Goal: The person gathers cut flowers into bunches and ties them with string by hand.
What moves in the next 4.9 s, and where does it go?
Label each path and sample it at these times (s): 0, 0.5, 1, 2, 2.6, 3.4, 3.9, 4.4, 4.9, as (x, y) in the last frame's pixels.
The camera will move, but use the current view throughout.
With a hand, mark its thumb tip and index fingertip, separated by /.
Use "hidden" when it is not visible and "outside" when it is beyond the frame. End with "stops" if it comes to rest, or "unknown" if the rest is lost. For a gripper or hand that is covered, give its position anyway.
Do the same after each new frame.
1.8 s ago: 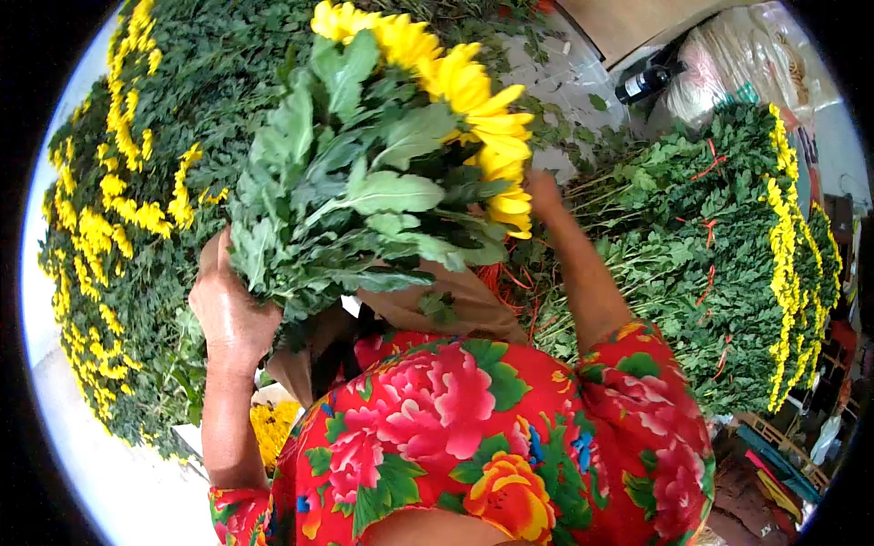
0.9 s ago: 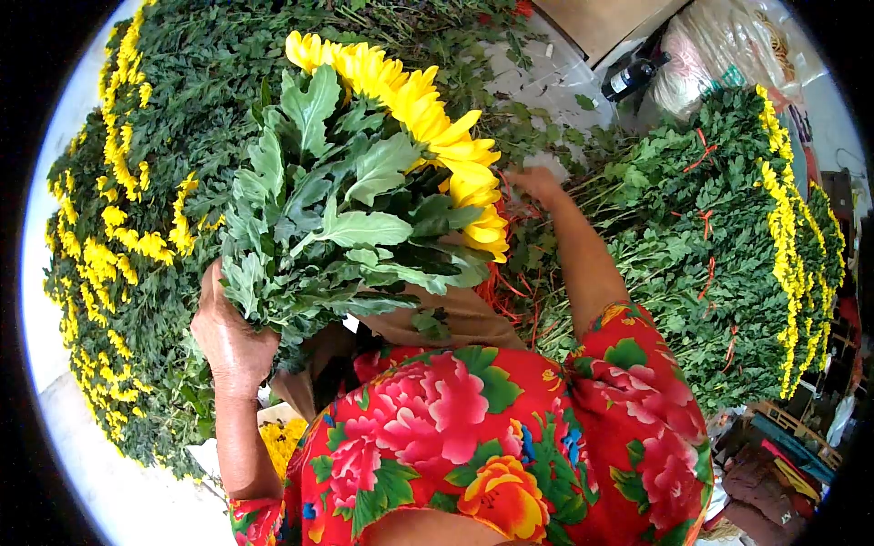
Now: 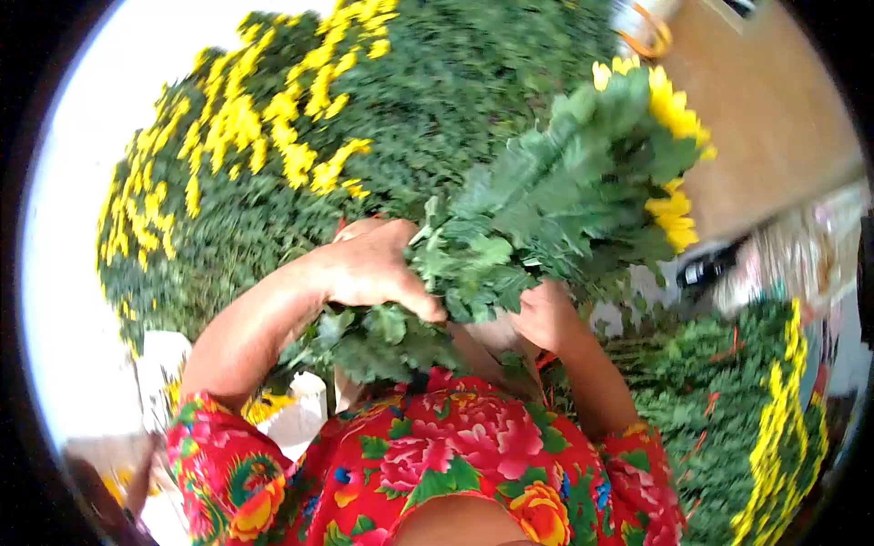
bunch of yellow chrysanthemums: (526, 225) (437, 257) (387, 314) (400, 301) (385, 329) (380, 323) (366, 320) (400, 303) (361, 282)
red tying string: hidden (382, 197) (427, 279) (421, 283) (422, 273) (420, 279) hidden hidden hidden
left hand: (434, 312)/(423, 270) (427, 295)/(427, 260) (384, 245)/(379, 236) (416, 257)/(416, 257) (419, 268)/(407, 264) (397, 273)/(394, 256) (397, 229)/(402, 248) (419, 203)/(427, 225) (453, 267)/(455, 256)
right hand: (484, 306)/(487, 299) (413, 295)/(411, 289) (419, 233)/(418, 231) (418, 247)/(411, 235) (438, 270)/(441, 255) (456, 295)/(450, 292) (441, 273)/(440, 279) (482, 275)/(483, 285) (460, 238)/(460, 235)

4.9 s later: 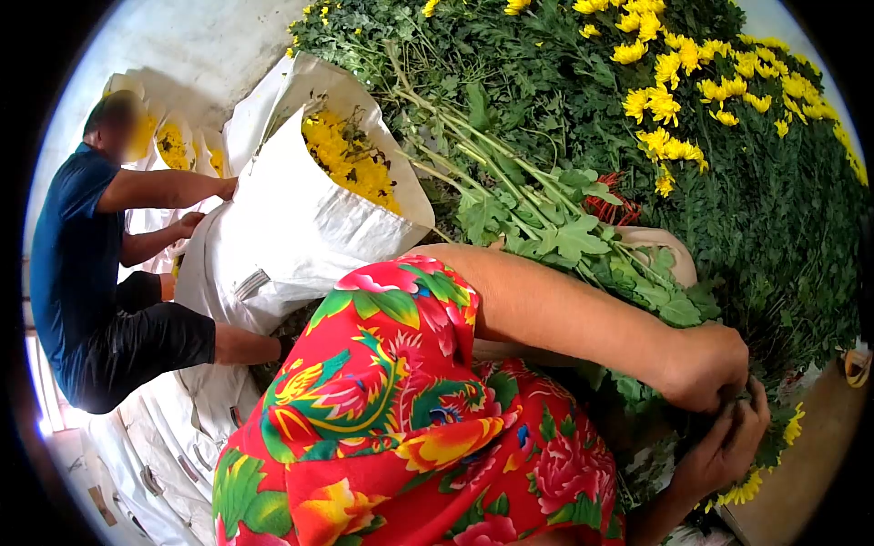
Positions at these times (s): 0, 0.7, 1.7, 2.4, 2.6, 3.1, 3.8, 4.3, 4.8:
bunch of yellow chrysanthemums: (642, 300) (630, 290) (615, 297) (729, 374) (724, 402) (727, 426) (735, 408) outside outside
red tying string: hidden hidden (710, 368) (727, 363) (748, 438) (747, 515) (759, 508) hidden hidden
left hand: (707, 401)/(714, 394) (708, 399)/(709, 389) (660, 417)/(672, 401) (669, 317)/(738, 318) (709, 390)/(751, 387) (680, 307)/(730, 296) (625, 86)/(633, 102) (648, 76)/(646, 66) (689, 245)/(680, 234)
right hand: (741, 409)/(739, 402) (734, 405)/(744, 395) (729, 363)/(729, 359) (618, 410)/(636, 396) (688, 419)/(699, 394) (742, 502)/(747, 476) (748, 489)/(753, 463) unknown

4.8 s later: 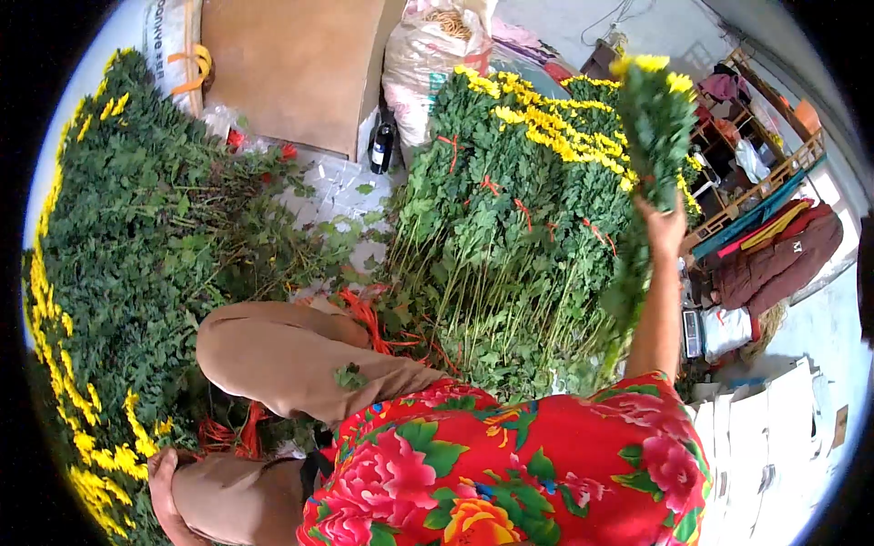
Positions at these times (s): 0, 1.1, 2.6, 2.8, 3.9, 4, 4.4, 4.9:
bunch of yellow chrysanthemums: hidden hidden (156, 425) (169, 443) (147, 428) (147, 432) (145, 425) (146, 418)
left hand: (168, 452)/(171, 448) (195, 538)/(205, 541) (146, 416)/(157, 419) (148, 459)/(155, 450) (139, 421)/(142, 406) (141, 429)/(140, 417) (141, 416)/(143, 401) (139, 404)/(138, 394)
right hand: (639, 198)/(669, 186) (351, 239)/(346, 222) (202, 371)/(193, 356) (194, 370)/(182, 360) (167, 347)/(145, 334) (170, 355)/(153, 336) (119, 297)/(110, 279) (136, 333)/(129, 325)

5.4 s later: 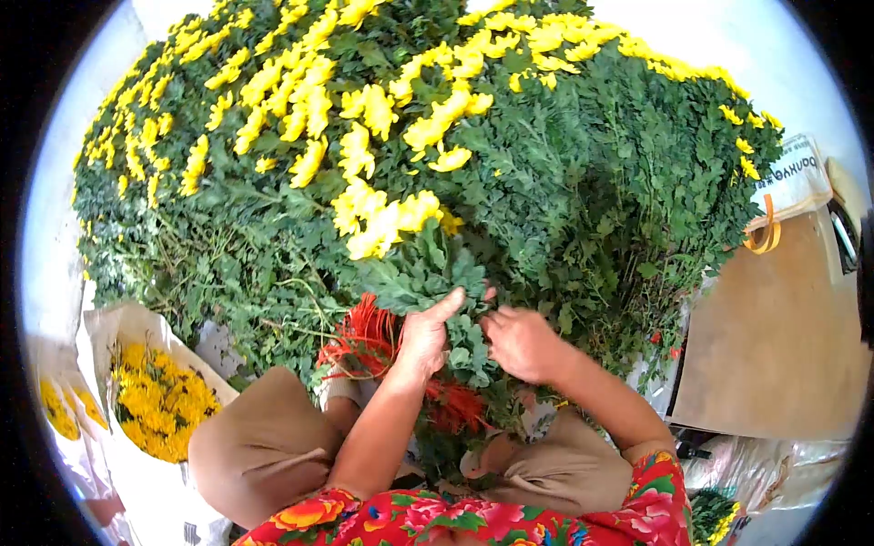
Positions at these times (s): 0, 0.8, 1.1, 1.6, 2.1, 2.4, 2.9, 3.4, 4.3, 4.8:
bunch of yellow chrysanthemums: (434, 287) (424, 284) (416, 287) (407, 286) (408, 279) (417, 288) (423, 288) (413, 291) (397, 279) (411, 274)
left hand: (462, 291)/(467, 271) (435, 278)/(456, 269) (425, 272)/(451, 264) (411, 270)/(436, 266) (409, 272)/(439, 264) (418, 274)/(448, 268) (433, 279)/(454, 264) (418, 278)/(439, 263) (405, 270)/(428, 258) (419, 277)/(428, 267)
right hand: (499, 348)/(489, 330) (560, 252)/(567, 225) (536, 318)/(538, 290) (518, 345)/(520, 314) (542, 220)/(561, 195) (543, 243)/(548, 224) (540, 239)/(550, 214) (562, 233)/(573, 208) (507, 282)/(507, 223) (484, 347)/(482, 284)

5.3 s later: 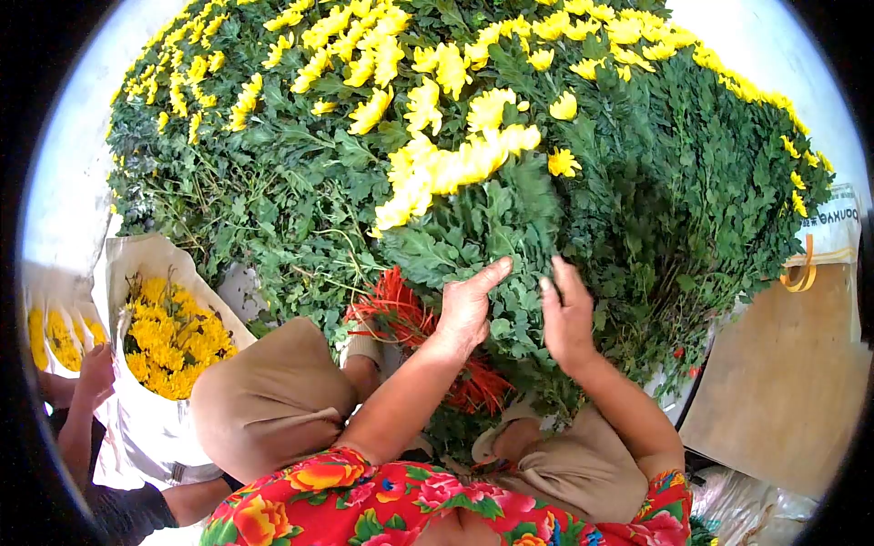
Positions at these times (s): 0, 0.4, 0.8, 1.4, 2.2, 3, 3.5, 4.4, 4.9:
bunch of yellow chrysanthemums: (489, 246) (491, 246) (481, 251) (473, 255) (322, 386) (272, 363) (267, 369) (224, 363) (227, 360)
left hand: (505, 261)/(499, 245) (498, 268)/(511, 266) (500, 270)/(502, 266) (481, 266)/(502, 267) (309, 382)/(335, 357) (282, 373)/(300, 353) (295, 413)/(308, 390) (239, 389)/(253, 369) (255, 399)/(268, 363)
right hand: (543, 285)/(555, 259) (538, 291)/(556, 256) (554, 256)/(556, 225) (584, 308)/(585, 267) (500, 333)/(514, 329) (491, 358)/(489, 328) (423, 435)/(378, 429) (523, 333)/(531, 305) (368, 427)/(316, 406)

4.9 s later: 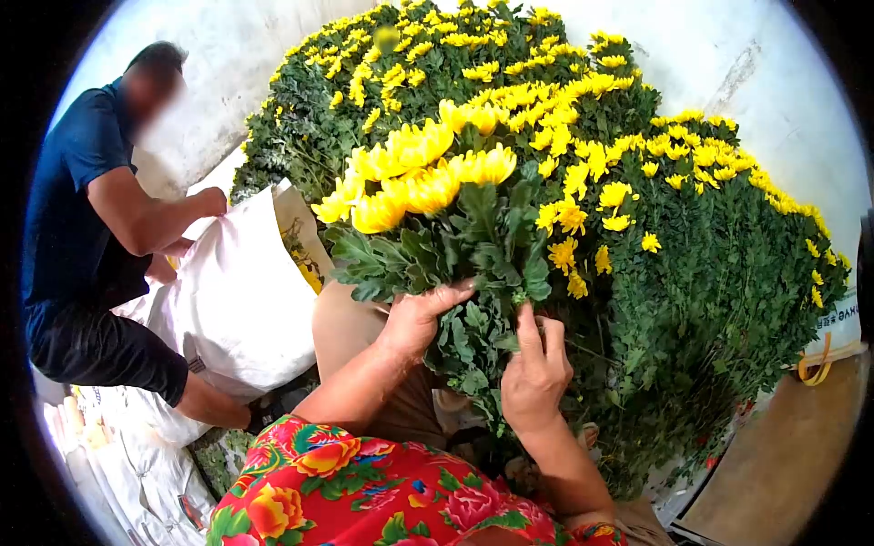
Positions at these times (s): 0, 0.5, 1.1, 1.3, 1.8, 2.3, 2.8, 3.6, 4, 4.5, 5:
bunch of yellow chrysanthemums: (451, 259) (431, 265) (437, 276) (421, 277) (418, 278) (376, 284) (408, 268) (420, 267) (419, 261) (420, 262) (425, 256)
yellow chrysanthemum stems: hidden hidden (639, 250) (639, 250) (627, 252) (599, 238) (666, 233) (618, 249) (606, 269) (617, 238) (613, 229)
left hand: (464, 292)/(471, 279) (407, 305)/(412, 286) (419, 268)/(421, 259) (392, 278)/(393, 274) (393, 286)/(399, 278) (358, 309)/(364, 293) (401, 314)/(398, 293) (416, 309)/(409, 280) (412, 294)/(409, 284) (420, 293)/(418, 280) (426, 299)/(425, 280)
right hand: (526, 346)/(524, 300) (481, 343)/(496, 316) (624, 300)/(650, 280) (628, 322)/(658, 299) (635, 315)/(668, 284) (593, 313)/(628, 273) (653, 290)/(670, 270) (638, 279)/(643, 274) (623, 299)/(626, 290) (625, 274)/(630, 265) (603, 282)/(633, 256)

